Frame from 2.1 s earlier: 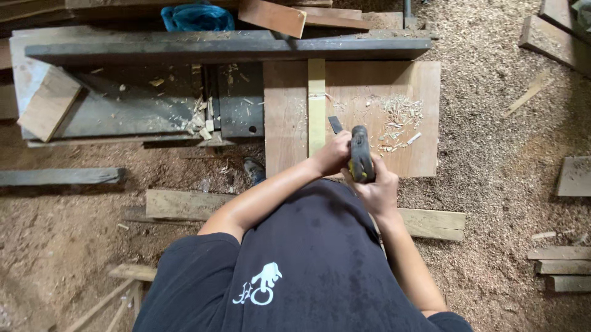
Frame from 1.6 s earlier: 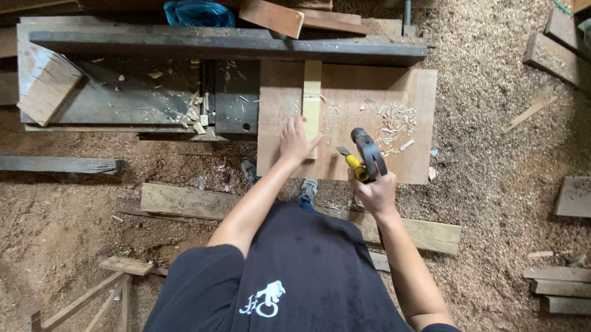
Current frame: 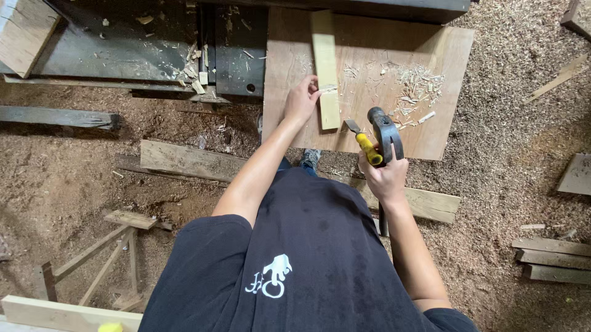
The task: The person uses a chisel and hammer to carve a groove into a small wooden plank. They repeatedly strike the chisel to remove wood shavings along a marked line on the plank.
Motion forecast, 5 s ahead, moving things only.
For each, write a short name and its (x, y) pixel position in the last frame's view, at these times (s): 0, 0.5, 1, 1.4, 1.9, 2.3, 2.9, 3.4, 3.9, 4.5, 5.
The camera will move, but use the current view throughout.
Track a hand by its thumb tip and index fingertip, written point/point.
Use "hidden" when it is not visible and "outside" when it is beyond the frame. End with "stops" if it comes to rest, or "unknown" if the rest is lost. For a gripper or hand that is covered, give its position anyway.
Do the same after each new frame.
small pale wooden plank: (325, 70) (329, 75) (330, 77) (324, 70) (357, 84) (323, 73) (318, 71) stops
yellow-handled chisel: (363, 141) (360, 140) (359, 138) (359, 137) (370, 140) (372, 139) (335, 121) (329, 123) (329, 121) (327, 117) (324, 115)
claw hammer: (386, 136) (383, 133) (385, 132) (387, 132) (399, 134) (403, 134) (356, 115) (351, 130) (365, 140) (355, 177) (345, 160)
left hand: (319, 92)/(317, 81) (315, 97)/(312, 95) (340, 126)/(318, 103) (335, 117)/(308, 94) (352, 132)/(338, 105) (328, 120)/(309, 92) (335, 122)/(322, 98) (340, 134)/(340, 126) (335, 130)/(337, 124) (334, 126)/(334, 119) (342, 127)/(333, 119)
right hand: (362, 151)/(371, 146) (359, 147)/(367, 146) (360, 148)/(369, 146) (359, 148)/(372, 139) (370, 148)/(383, 143) (372, 149)/(384, 143) (334, 134)/(345, 129) (327, 152)/(345, 130) (357, 156)/(358, 152) (344, 182)/(344, 169) (344, 171)/(344, 164)

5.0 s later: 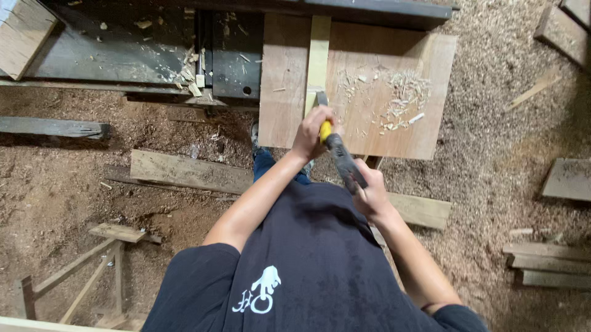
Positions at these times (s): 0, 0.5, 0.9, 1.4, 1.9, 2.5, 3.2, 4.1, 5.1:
claw hammer: (345, 163) (355, 166) (355, 165) (355, 165) (356, 166) (355, 185) (345, 177) (353, 182) (351, 177)
left hand: (342, 130)/(333, 122) (337, 137)/(337, 135) (332, 131)/(328, 130) (337, 138)/(337, 136) (338, 137)/(340, 136) (351, 124)/(342, 126) (348, 122)/(341, 129) (347, 132)/(341, 133) (345, 136)/(342, 136)
right hand: (345, 174)/(344, 167) (357, 174)/(357, 176) (358, 172)/(355, 172) (357, 173)/(355, 171) (358, 176)/(356, 174) (347, 191)/(347, 180) (345, 189)/(346, 180) (351, 190)/(349, 179) (352, 188)/(350, 180)

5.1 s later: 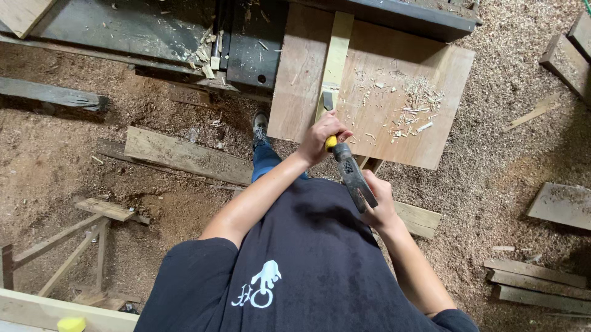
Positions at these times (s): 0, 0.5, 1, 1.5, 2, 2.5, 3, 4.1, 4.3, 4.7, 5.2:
claw hammer: (354, 176) (354, 183) (351, 180) (346, 174) (345, 176) (346, 178) (349, 179) (330, 172) (339, 171) (347, 170) (345, 171)
right hand: (354, 187)/(352, 179) (352, 192)/(351, 181) (351, 189)/(350, 179) (346, 184)/(343, 177) (346, 186)/(345, 179) (346, 189)/(345, 181) (347, 188)/(344, 178) (331, 183)/(338, 177) (338, 182)/(340, 177) (347, 179)/(351, 178) (346, 182)/(348, 177)

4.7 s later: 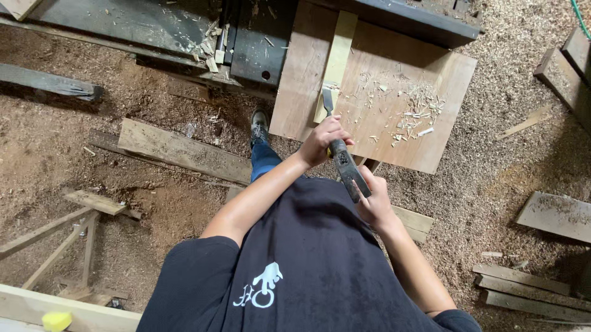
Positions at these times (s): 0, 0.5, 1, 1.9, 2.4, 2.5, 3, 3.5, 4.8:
left hand: (349, 140)/(348, 139) (351, 135)/(348, 131) (353, 123)/(350, 121) (348, 138)/(345, 136) (355, 128)/(352, 126) (355, 128)/(352, 126) (350, 132)/(346, 130) (350, 137)/(351, 134) (356, 133)/(353, 130)

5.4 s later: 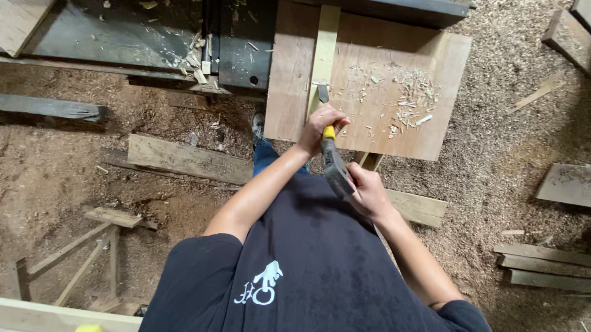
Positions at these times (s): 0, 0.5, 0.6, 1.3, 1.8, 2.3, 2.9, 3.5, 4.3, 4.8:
claw hammer: (336, 171) (350, 174) (349, 174) (344, 178) (346, 179) (348, 177) (352, 180) (352, 163) stops
left hand: (350, 124)/(345, 123) (349, 131)/(346, 128) (349, 129)/(344, 126) (352, 130)/(334, 138) (350, 128)/(334, 135) stops
right hand: (340, 180)/(344, 176) (348, 184)/(350, 180) (348, 184)/(350, 180) (344, 187)/(344, 180) (346, 189)/(348, 184) (345, 180)/(344, 175) (351, 188)/(349, 175) (352, 174)/(351, 170) (357, 173)/(356, 173) (355, 174)/(354, 173)

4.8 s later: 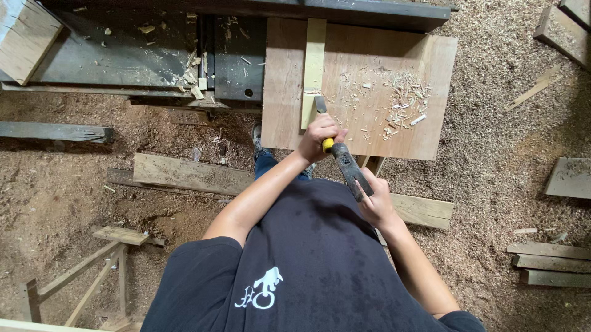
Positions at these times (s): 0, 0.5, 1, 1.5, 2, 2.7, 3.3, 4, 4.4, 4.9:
yellow-handled chisel: (324, 123) (324, 118) (323, 122) (303, 108) (309, 126) (317, 124) (317, 123) (314, 124) (301, 111) (283, 100)
claw hammer: (351, 171) (342, 173) (345, 168) (350, 164) (346, 177) (346, 178) (336, 172) (341, 174) (344, 165) (351, 160)
left hand: (347, 132)/(334, 139) (347, 128)/(334, 137) (346, 144)/(334, 146) (315, 100)/(310, 115) (329, 131)/(319, 141) (338, 129)/(327, 138) (336, 124)/(325, 135) (332, 131)/(322, 140) (311, 106)/(304, 120) (294, 91)/(296, 104)
right hand: (354, 180)/(354, 179) (345, 184)/(345, 179) (348, 178)/(347, 174) (353, 175)/(351, 172) (346, 186)/(344, 179) (347, 188)/(345, 181) (338, 181)/(342, 179) (343, 184)/(342, 177) (348, 175)/(348, 172) (353, 170)/(352, 169)

